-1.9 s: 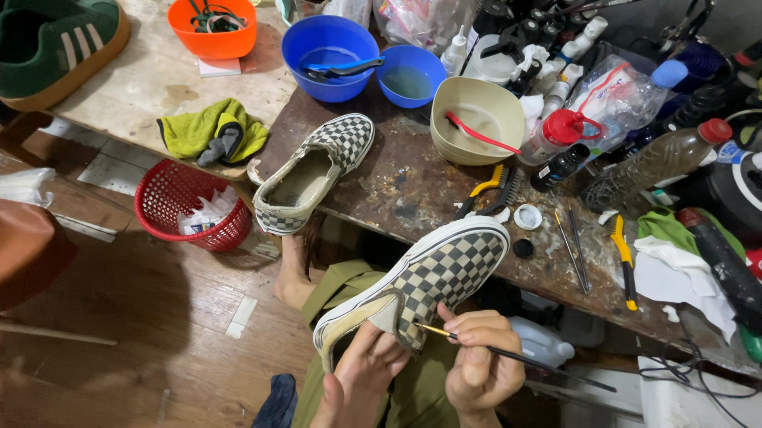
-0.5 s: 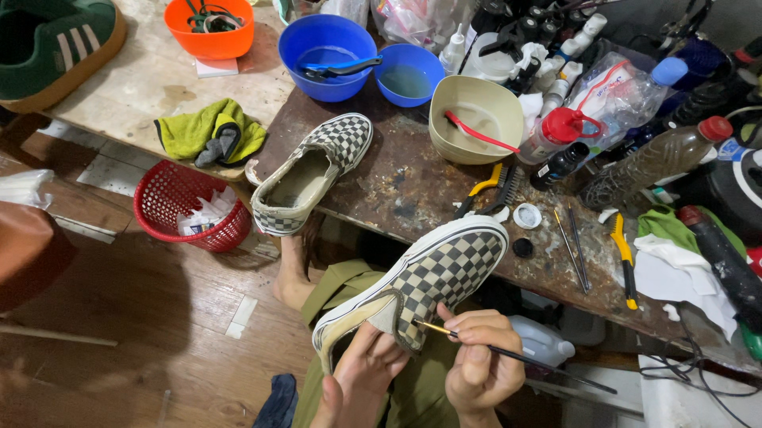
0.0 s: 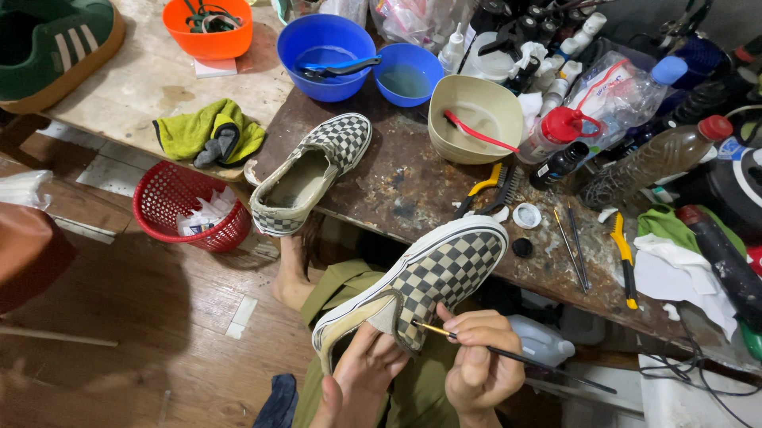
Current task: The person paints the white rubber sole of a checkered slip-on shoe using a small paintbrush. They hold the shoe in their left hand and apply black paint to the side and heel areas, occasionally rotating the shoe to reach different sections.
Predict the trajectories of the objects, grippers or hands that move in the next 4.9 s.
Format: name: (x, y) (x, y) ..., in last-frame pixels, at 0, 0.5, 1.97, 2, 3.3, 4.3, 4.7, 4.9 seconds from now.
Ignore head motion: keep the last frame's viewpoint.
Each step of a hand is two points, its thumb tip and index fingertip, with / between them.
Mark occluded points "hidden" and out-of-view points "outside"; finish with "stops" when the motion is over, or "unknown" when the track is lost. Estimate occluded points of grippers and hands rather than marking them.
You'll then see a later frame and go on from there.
thin black paintbrush with gold ferrule: (513, 355) (514, 356) (523, 356) (523, 356) (522, 353) (523, 353) (522, 356) (529, 359)
right hand: (476, 340)/(466, 337) (479, 341)/(467, 336) (484, 343)/(475, 340) (485, 343)/(476, 341) (485, 339)/(474, 340) (489, 341)/(476, 336) (486, 342)/(476, 339) (494, 346)/(482, 342)

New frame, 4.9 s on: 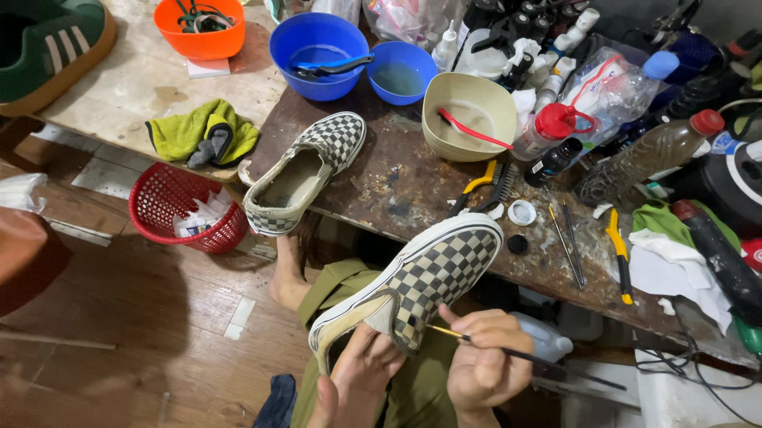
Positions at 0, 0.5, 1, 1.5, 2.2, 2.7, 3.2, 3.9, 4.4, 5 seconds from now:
checkered slip-on shoe: (410, 282) (424, 300) (426, 320) (425, 328) (424, 332) (377, 305) (342, 284) (354, 291) stops
thin black paintbrush with gold ferrule: (524, 355) (562, 231) (503, 188) (493, 186) (467, 178) (445, 171) (468, 386) (428, 392) stops
left hand: (320, 375)/(396, 303) (293, 366)/(388, 304) (421, 426)/(398, 347) (403, 370)/(363, 359) (350, 405)/(318, 400) (267, 351)/(360, 311) (305, 371)/(330, 320) (334, 383)/(344, 336) (331, 391)/(339, 341) (333, 391)/(342, 340)
right hand: (488, 344)/(477, 339) (572, 290)/(586, 262) (540, 255)/(519, 200) (537, 246)/(512, 198) (546, 240)/(522, 177) (483, 245)/(458, 170) (447, 351)/(438, 339) (403, 375)/(398, 368) stops

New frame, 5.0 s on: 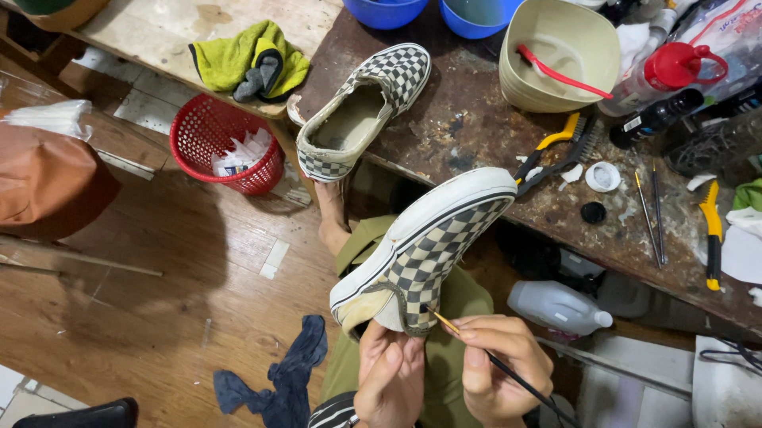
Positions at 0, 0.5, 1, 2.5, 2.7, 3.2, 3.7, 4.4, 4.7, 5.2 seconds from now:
thin black paintbrush with gold ferrule: (504, 367) (504, 366) (504, 367) (509, 371) (511, 368) (514, 368) (515, 369) (548, 360) (639, 250) (684, 235)
left hand: (393, 351)/(401, 298) (396, 351)/(399, 298) (395, 353)/(398, 300) (398, 351)/(400, 296) (398, 352)/(400, 296) (398, 350)/(400, 297) (399, 348)/(402, 296) (404, 346)/(412, 299) (387, 343)/(386, 288) (387, 345)/(390, 294)
right hand: (474, 344)/(465, 338) (471, 341)/(465, 335) (472, 340)/(464, 335) (477, 346)/(469, 342) (481, 343)/(471, 336) (481, 344)/(472, 336) (481, 343)/(470, 337) (525, 345)/(509, 339) (635, 252)/(637, 241) (649, 223)/(635, 220)

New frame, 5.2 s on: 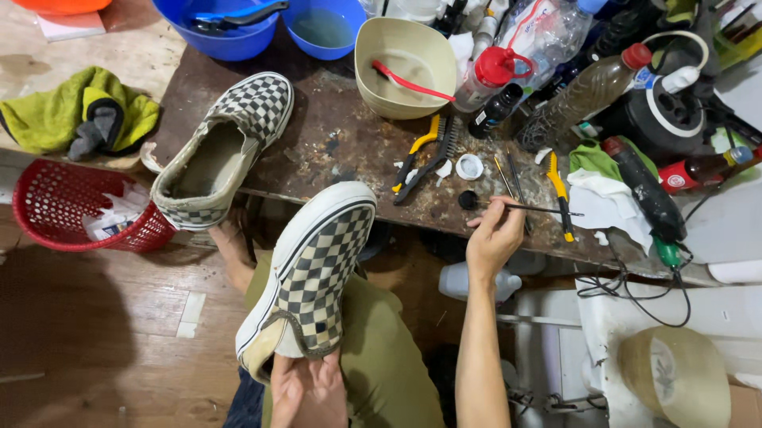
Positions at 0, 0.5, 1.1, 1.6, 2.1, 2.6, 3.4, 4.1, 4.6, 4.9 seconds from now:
thin black paintbrush with gold ferrule: (529, 208) (523, 204) (461, 335) (410, 379) (410, 378) (407, 376) (404, 377) (400, 374) (408, 374) (410, 373)
left hand: (297, 385)/(294, 330) (299, 382)/(290, 323) (292, 378)/(290, 314) (293, 376)/(295, 311) (294, 378)/(293, 312) (295, 379)/(295, 316) (298, 377)/(296, 319) (294, 380)/(296, 318) stops
right hand: (502, 204)/(493, 203) (497, 201)/(489, 200) (455, 326)/(432, 324) (377, 357)/(371, 354) (377, 357)/(369, 354) (372, 353)/(370, 350) (369, 352)/(366, 352) (369, 353)/(365, 351) (375, 351)/(372, 351) (378, 351)/(374, 348)

